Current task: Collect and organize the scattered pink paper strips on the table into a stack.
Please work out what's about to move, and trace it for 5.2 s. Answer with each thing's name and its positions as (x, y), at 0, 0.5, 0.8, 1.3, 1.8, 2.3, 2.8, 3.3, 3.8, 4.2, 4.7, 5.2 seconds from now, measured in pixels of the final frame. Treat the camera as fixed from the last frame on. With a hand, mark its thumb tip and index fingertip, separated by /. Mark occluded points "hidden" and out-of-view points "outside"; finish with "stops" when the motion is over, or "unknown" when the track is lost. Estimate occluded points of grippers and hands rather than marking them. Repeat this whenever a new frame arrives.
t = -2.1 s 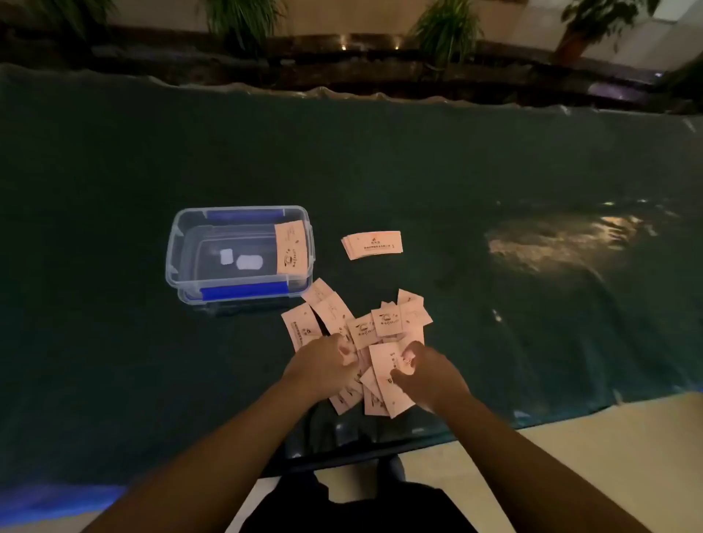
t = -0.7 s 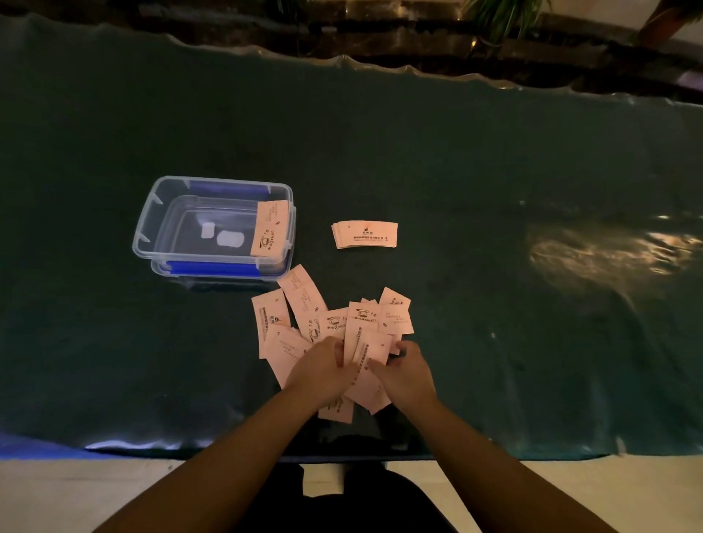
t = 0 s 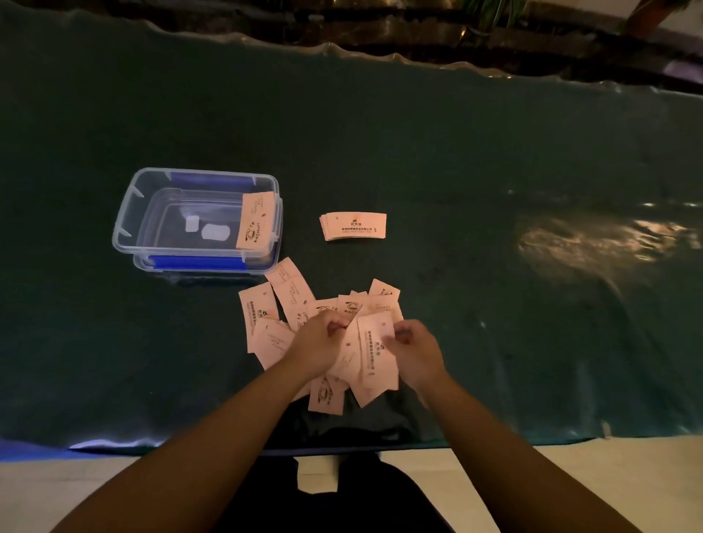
bunch of pink paper strips: (370, 352) (365, 338) (366, 336) (386, 324) (395, 312) (428, 331) (399, 354) (405, 344) (402, 334) (409, 322) (415, 304) (381, 313)
left hand: (343, 327)/(352, 326) (353, 311)/(363, 307) (348, 279)/(362, 293) (356, 320)/(358, 293) (357, 317)/(358, 296) (356, 383)/(374, 350) (375, 343)/(372, 340) (368, 330)/(360, 303) (376, 333)/(356, 312) (373, 322)/(369, 309) (392, 340)/(373, 295) (353, 338)/(336, 293)
right hand: (389, 336)/(391, 331) (371, 328)/(363, 310) (373, 330)/(368, 316) (392, 326)/(388, 319) (401, 308)/(400, 304) (435, 327)/(430, 322) (409, 349)/(400, 344) (406, 341)/(400, 332) (405, 331)/(398, 319) (414, 318)/(408, 308) (415, 297)/(411, 289) (385, 313)/(380, 299)

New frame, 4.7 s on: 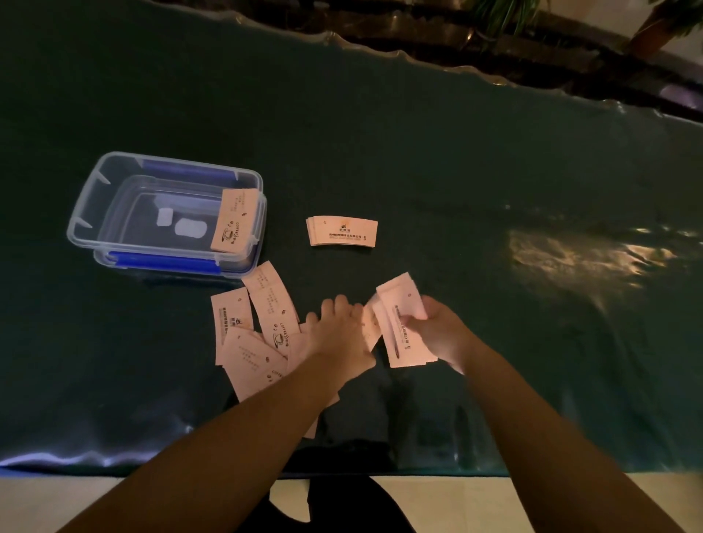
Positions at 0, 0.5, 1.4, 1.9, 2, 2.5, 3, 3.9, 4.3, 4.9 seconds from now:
bunch of pink paper strips: (402, 321) (365, 328) (377, 333) (353, 353) (350, 358) (370, 379) (370, 389) (368, 346) (349, 351) (302, 343)
left hand: (375, 358)/(358, 307) (333, 354)/(319, 302) (304, 361)/(302, 348) (325, 377)/(308, 347) (325, 395)/(292, 359) (337, 414)/(305, 364) (325, 400)/(308, 353) (295, 347)/(300, 331) (327, 354)/(338, 355) (217, 374)/(223, 381)
right hand: (402, 314)/(399, 305) (369, 328)/(365, 312) (372, 331)/(374, 311) (363, 354)/(344, 332) (363, 353)/(337, 335) (380, 376)/(359, 350) (392, 396)/(372, 367) (360, 349)/(357, 325) (343, 341)/(338, 325) (289, 344)/(292, 324)

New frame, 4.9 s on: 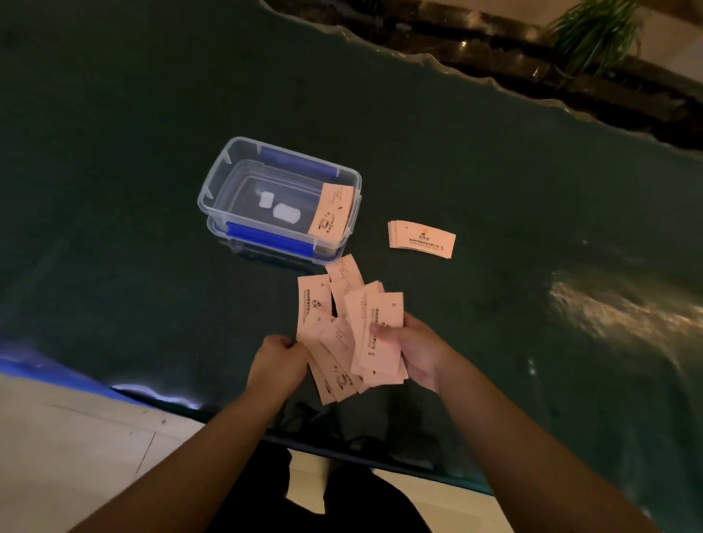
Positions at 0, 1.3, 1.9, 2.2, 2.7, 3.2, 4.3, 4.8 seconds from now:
bunch of pink paper strips: (378, 334) (418, 361) (401, 363) (385, 362) (380, 361) (407, 319) (387, 301) (409, 309)
left hand: (299, 346)/(301, 354) (407, 345)/(398, 326) (343, 367)/(360, 333) (354, 347)/(363, 322) (352, 347)/(358, 317) (358, 311)/(352, 299) (389, 325)/(368, 303) (323, 333)/(282, 313)
right hand: (368, 332)/(368, 315) (414, 350)/(417, 329) (393, 367)/(394, 345) (373, 371)/(380, 341) (368, 374)/(379, 335) (401, 321)/(407, 303) (385, 315)/(389, 287) (404, 317)/(408, 298)

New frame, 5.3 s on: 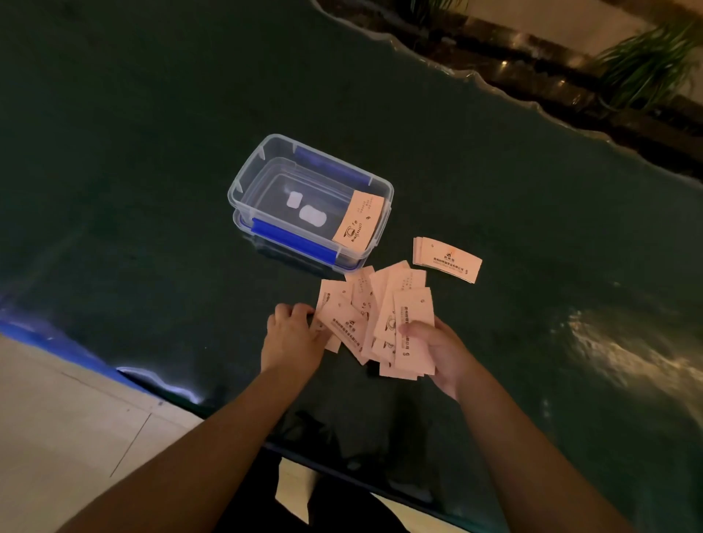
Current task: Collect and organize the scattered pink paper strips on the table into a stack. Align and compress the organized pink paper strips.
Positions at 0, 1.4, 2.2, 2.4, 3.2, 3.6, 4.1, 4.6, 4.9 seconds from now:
bunch of pink paper strips: (402, 321) (373, 317) (382, 308) (406, 297) (484, 269) (471, 243) (459, 251) (449, 249) (450, 250)
left hand: (327, 327)/(311, 308) (373, 307)/(354, 309) (395, 299)/(393, 279) (413, 289)/(410, 274) (480, 264)/(449, 253) (458, 232)/(449, 235) (451, 239)/(424, 241) (449, 244)/(435, 243) (439, 245)/(430, 246)
right hand: (396, 332)/(400, 312) (377, 320)/(373, 311) (380, 306)/(394, 280) (431, 313)/(434, 289) (499, 283)/(506, 270) (484, 249)/(488, 246) (470, 253)/(475, 262) (461, 254)/(464, 260) (463, 255)/(460, 252)

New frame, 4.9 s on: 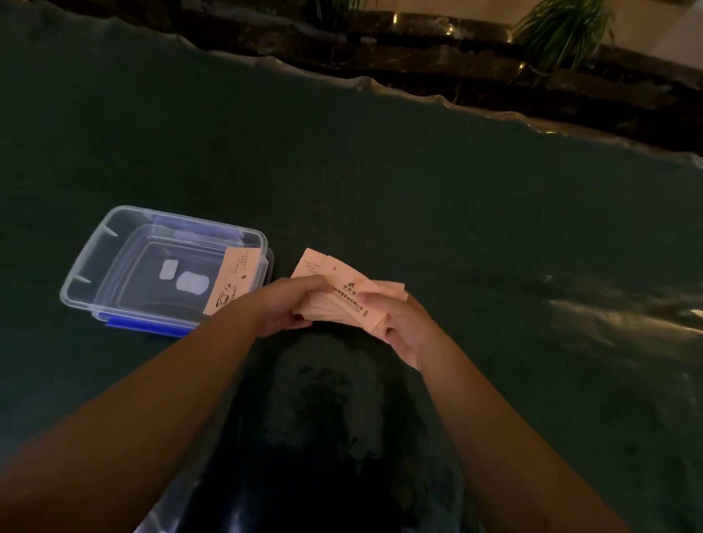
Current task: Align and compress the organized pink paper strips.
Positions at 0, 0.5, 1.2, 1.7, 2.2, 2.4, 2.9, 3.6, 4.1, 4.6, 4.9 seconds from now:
bunch of pink paper strips: (346, 292) (353, 298) (349, 335) (347, 344) (346, 342) (344, 343) (340, 346) (336, 344) (335, 338) (342, 342) (332, 343)
left hand: (330, 291)/(329, 289) (361, 298)/(354, 288) (348, 378)/(348, 309) (354, 386)/(333, 302) (359, 386)/(335, 304) (360, 388)/(330, 298) (359, 393)/(323, 297) (351, 390)/(325, 294) (354, 384)/(312, 291) (352, 385)/(333, 302) (345, 378)/(332, 321)
right hand: (355, 299)/(361, 290) (351, 334)/(363, 321) (333, 377)/(350, 305) (334, 388)/(354, 315) (324, 369)/(359, 310) (318, 374)/(359, 313) (342, 340)/(346, 319) (343, 325)/(343, 317) (323, 343)/(343, 312) (329, 333)/(345, 318) (312, 339)/(339, 315)

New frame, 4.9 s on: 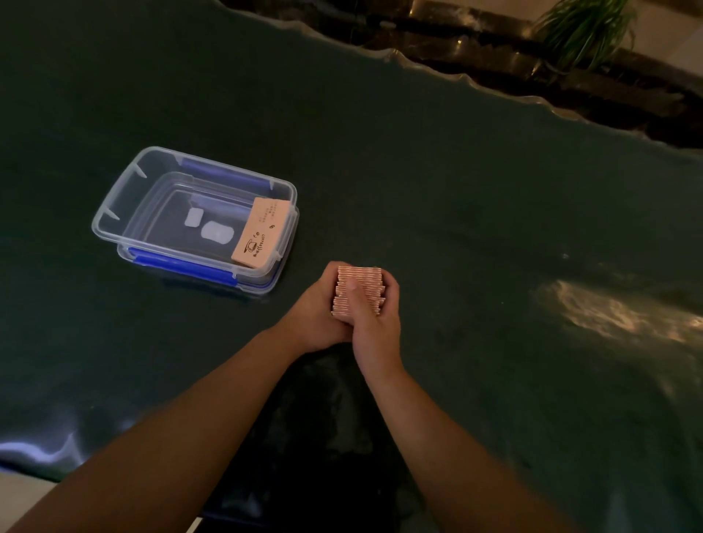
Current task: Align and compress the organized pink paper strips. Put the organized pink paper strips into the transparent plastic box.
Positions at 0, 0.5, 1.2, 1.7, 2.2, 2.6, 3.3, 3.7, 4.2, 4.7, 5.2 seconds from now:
bunch of pink paper strips: (358, 292) (360, 296) (374, 308) (372, 317) (369, 316) (370, 316) (372, 313) (383, 272) (312, 241) (208, 175) (201, 193)
left hand: (369, 328)/(357, 274) (372, 327)/(361, 276) (358, 346)/(357, 283) (360, 349)/(351, 261) (357, 347)/(343, 268) (358, 346)/(344, 271) (358, 346)/(356, 286) (365, 304)/(359, 251) (316, 238)/(306, 211) (193, 171)/(204, 160) (200, 184)/(209, 179)
right hand: (343, 282)/(365, 268) (360, 325)/(385, 291) (374, 353)/(400, 288) (370, 354)/(406, 285) (374, 348)/(410, 281) (371, 344)/(411, 289) (371, 349)/(401, 295) (397, 327)/(398, 266) (329, 262)/(351, 206) (205, 184)/(227, 166) (188, 184)/(221, 183)

